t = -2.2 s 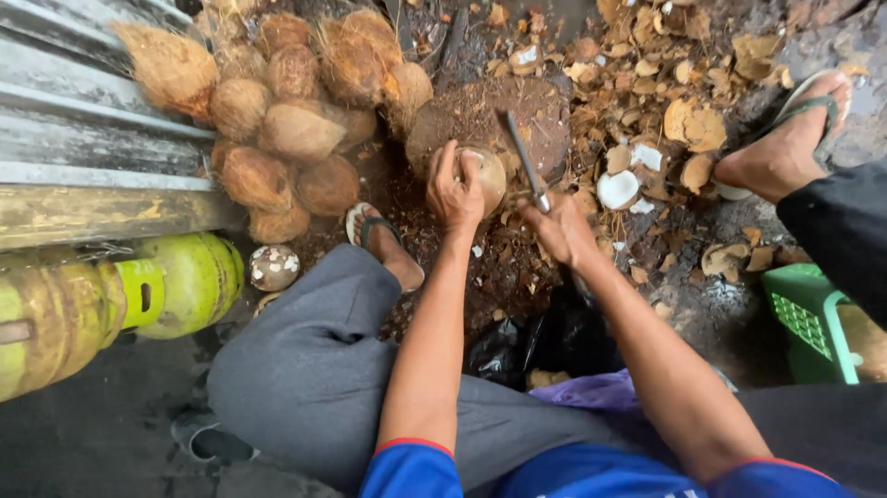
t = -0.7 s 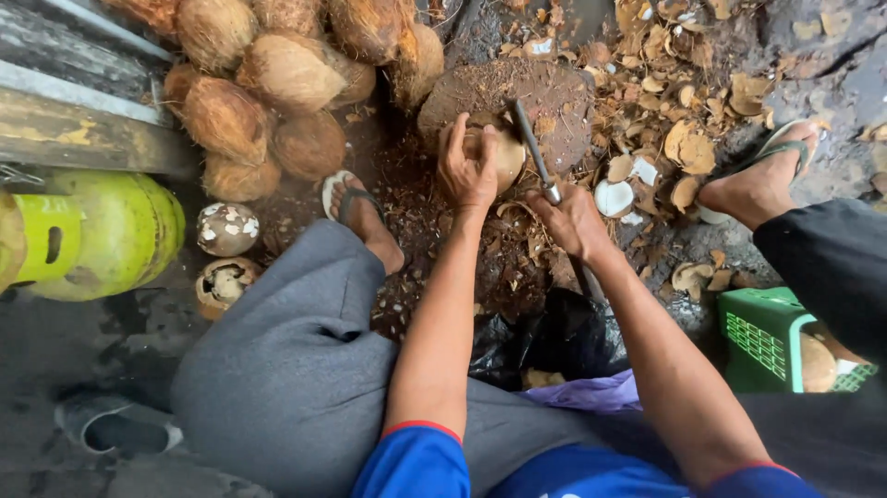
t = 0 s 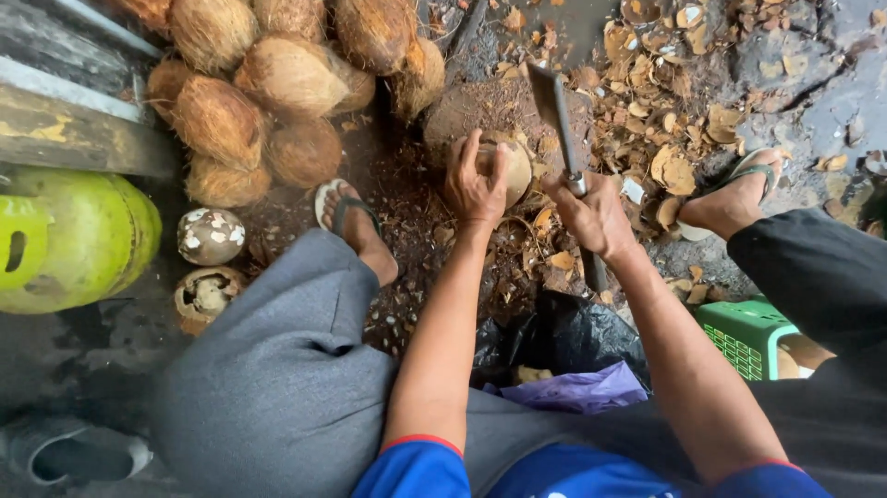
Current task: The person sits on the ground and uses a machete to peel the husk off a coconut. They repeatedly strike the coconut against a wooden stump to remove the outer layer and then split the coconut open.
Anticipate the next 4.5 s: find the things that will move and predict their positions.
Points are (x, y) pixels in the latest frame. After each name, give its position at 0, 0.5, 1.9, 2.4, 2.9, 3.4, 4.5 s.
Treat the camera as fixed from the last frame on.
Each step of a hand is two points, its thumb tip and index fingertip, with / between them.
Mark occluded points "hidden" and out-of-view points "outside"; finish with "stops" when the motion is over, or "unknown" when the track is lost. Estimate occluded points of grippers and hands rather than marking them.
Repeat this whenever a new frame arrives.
machete: (574, 174) (568, 185) (577, 178) (575, 212) (588, 284) (680, 343) (680, 343)
coconut: (498, 170) (499, 167) (501, 163) (503, 170) (496, 258) (611, 254) (628, 262)
left hand: (503, 146)/(483, 129) (506, 147)/(485, 130) (507, 153)/(489, 130) (532, 170)/(477, 113) (509, 240)/(457, 224) (604, 237)/(571, 214) (626, 238)/(568, 202)
right hand: (556, 187)/(566, 210) (550, 199)/(556, 216) (553, 198)/(565, 223) (548, 223)/(558, 245) (566, 292)/(573, 279) (689, 256)/(662, 213) (684, 301)/(705, 228)

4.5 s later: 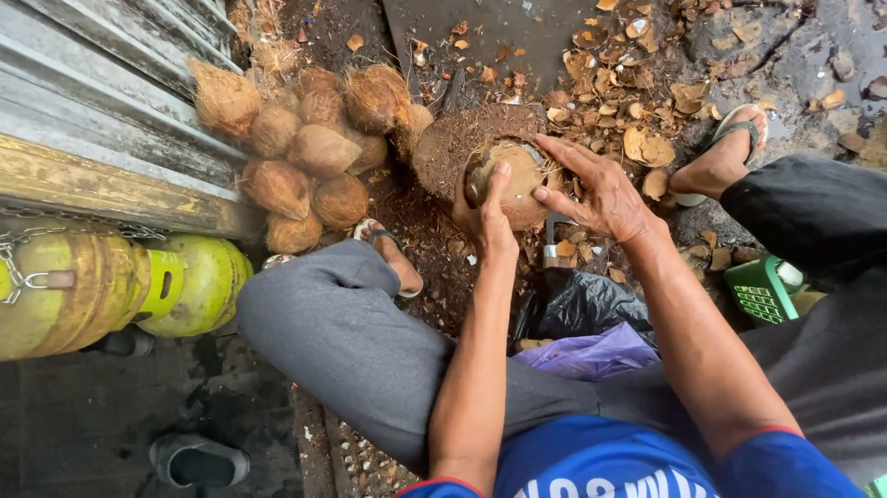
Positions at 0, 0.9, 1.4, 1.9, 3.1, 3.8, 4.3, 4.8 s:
machete: (550, 249) (550, 249) (556, 234) (558, 232) (567, 155) (567, 141) (575, 131) (561, 141)
coconut: (510, 184) (486, 173) (484, 173) (483, 171) (482, 159) (493, 178) stops
left hand: (507, 169)/(477, 163) (514, 170)/(456, 155) (509, 185)/(478, 136) (507, 195)/(464, 148) (505, 176)/(460, 134) (500, 207)/(483, 147) (498, 202)/(482, 142) (474, 139)/(462, 143)
right hand: (539, 193)/(532, 137) (589, 217)/(576, 202) (554, 252)/(573, 256) (542, 259)/(558, 263) (548, 182)/(546, 174) (543, 174)/(549, 191) (545, 168)/(551, 185) (534, 180)/(542, 195)

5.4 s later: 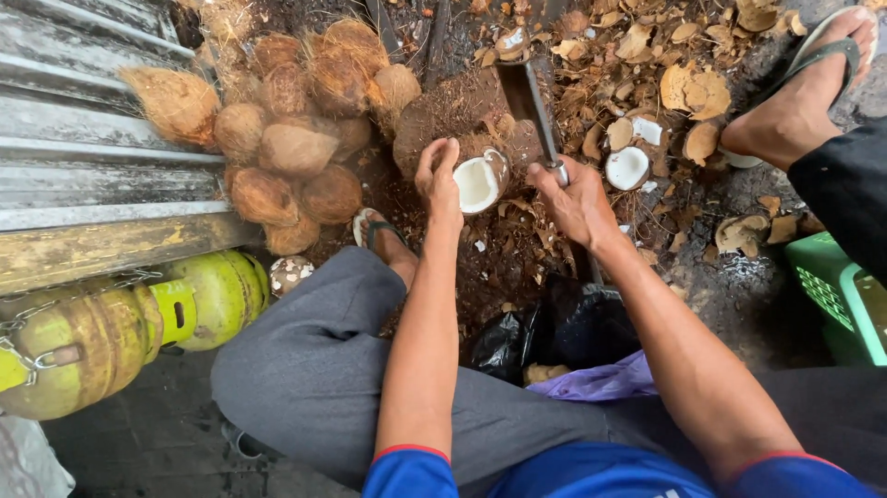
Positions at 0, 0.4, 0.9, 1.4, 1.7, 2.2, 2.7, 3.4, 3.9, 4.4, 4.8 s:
machete: (552, 158) (543, 164) (545, 165) (528, 181) (533, 170) (547, 158) (531, 167) (543, 166) (601, 190) (608, 172) (544, 185)
coconut: (478, 180) (479, 178) (480, 173) (480, 180) (483, 180) (482, 175) (485, 180) (502, 187) (570, 214) (562, 225) (562, 225)
curved coconut piece: hidden hidden hidden hidden hidden hidden hidden (423, 158) (427, 161) (457, 144) (413, 153)
left hand: (455, 139)/(451, 139) (450, 140)/(448, 140) (450, 138)/(448, 139) (450, 138)/(448, 139) (455, 142)/(451, 142) (465, 146)/(452, 143) (484, 181)/(466, 144) (428, 143)/(436, 139) (396, 150)/(440, 141) (460, 162)/(444, 148) (415, 168)/(409, 169)
right hand: (532, 173)/(542, 197) (521, 180)/(535, 203) (521, 184)/(535, 206) (510, 194)/(531, 213) (517, 186)/(537, 206) (521, 166)/(541, 185) (494, 194)/(522, 170) (531, 193)/(539, 192) (590, 215)/(609, 217) (591, 202)/(601, 187) (543, 209)/(541, 206)

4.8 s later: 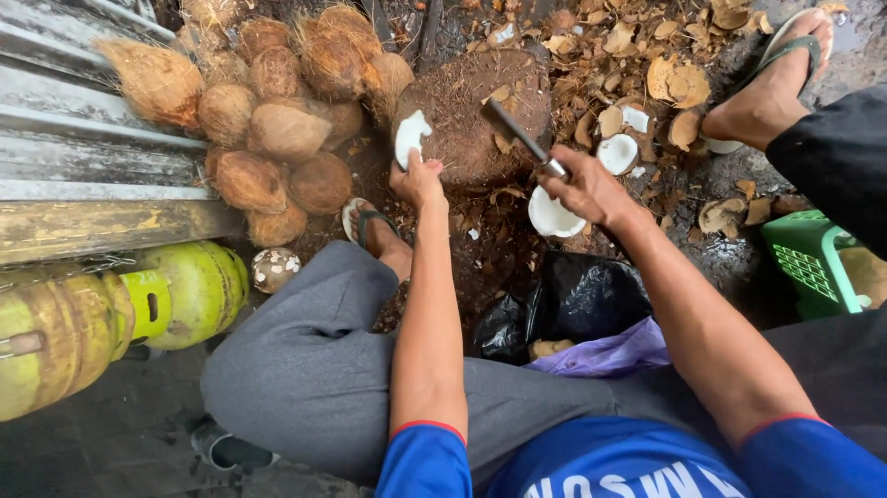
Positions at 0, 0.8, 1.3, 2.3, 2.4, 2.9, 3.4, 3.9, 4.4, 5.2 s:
machete: (547, 162) (566, 119) (591, 126) (541, 151) (534, 153) (521, 159) (529, 153) (510, 151) stops
curved coconut piece: (410, 138) (419, 126) (496, 147) (480, 137) (483, 137) (481, 135) (483, 133) stops
left hand: (413, 152)/(405, 155) (415, 147)/(407, 145) (475, 155)/(467, 120) (452, 146)/(451, 123) (453, 148)/(453, 122) (453, 138)/(454, 118) (454, 127)/(456, 111) (452, 127)/(457, 123) stops
right hand: (547, 185)/(544, 184) (552, 141)/(555, 142) (572, 138)/(581, 142) (525, 166)/(542, 169) (516, 169)/(534, 172) (510, 173)/(525, 178) (513, 158)/(524, 170) (491, 164)/(509, 169) (485, 161)/(505, 171) (492, 165)/(512, 178)

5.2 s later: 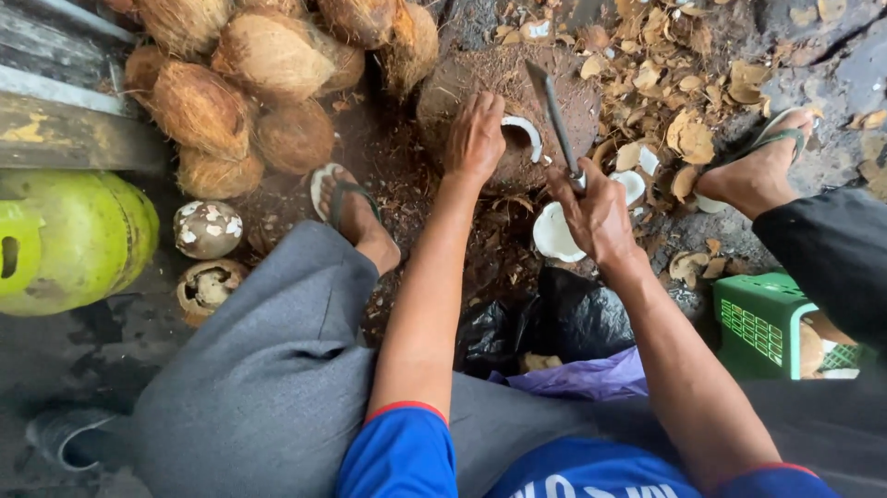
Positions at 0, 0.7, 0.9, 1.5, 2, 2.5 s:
machete: (572, 169) (581, 164) (575, 164) (577, 181) (565, 177) (590, 190)
curved coconut piece: (518, 129) (518, 128) (513, 132) (515, 139) (503, 140) (508, 142)
left hand: (493, 123)/(498, 118) (493, 121)/(499, 119) (491, 123)/(496, 121) (486, 120)/(496, 115) (490, 148)/(473, 134) (513, 137)/(490, 135)
right hand: (546, 181)/(559, 199) (552, 184)/(565, 199) (551, 179)/(567, 199) (549, 190)/(559, 212) (547, 189)/(560, 215) (566, 191)/(578, 216)

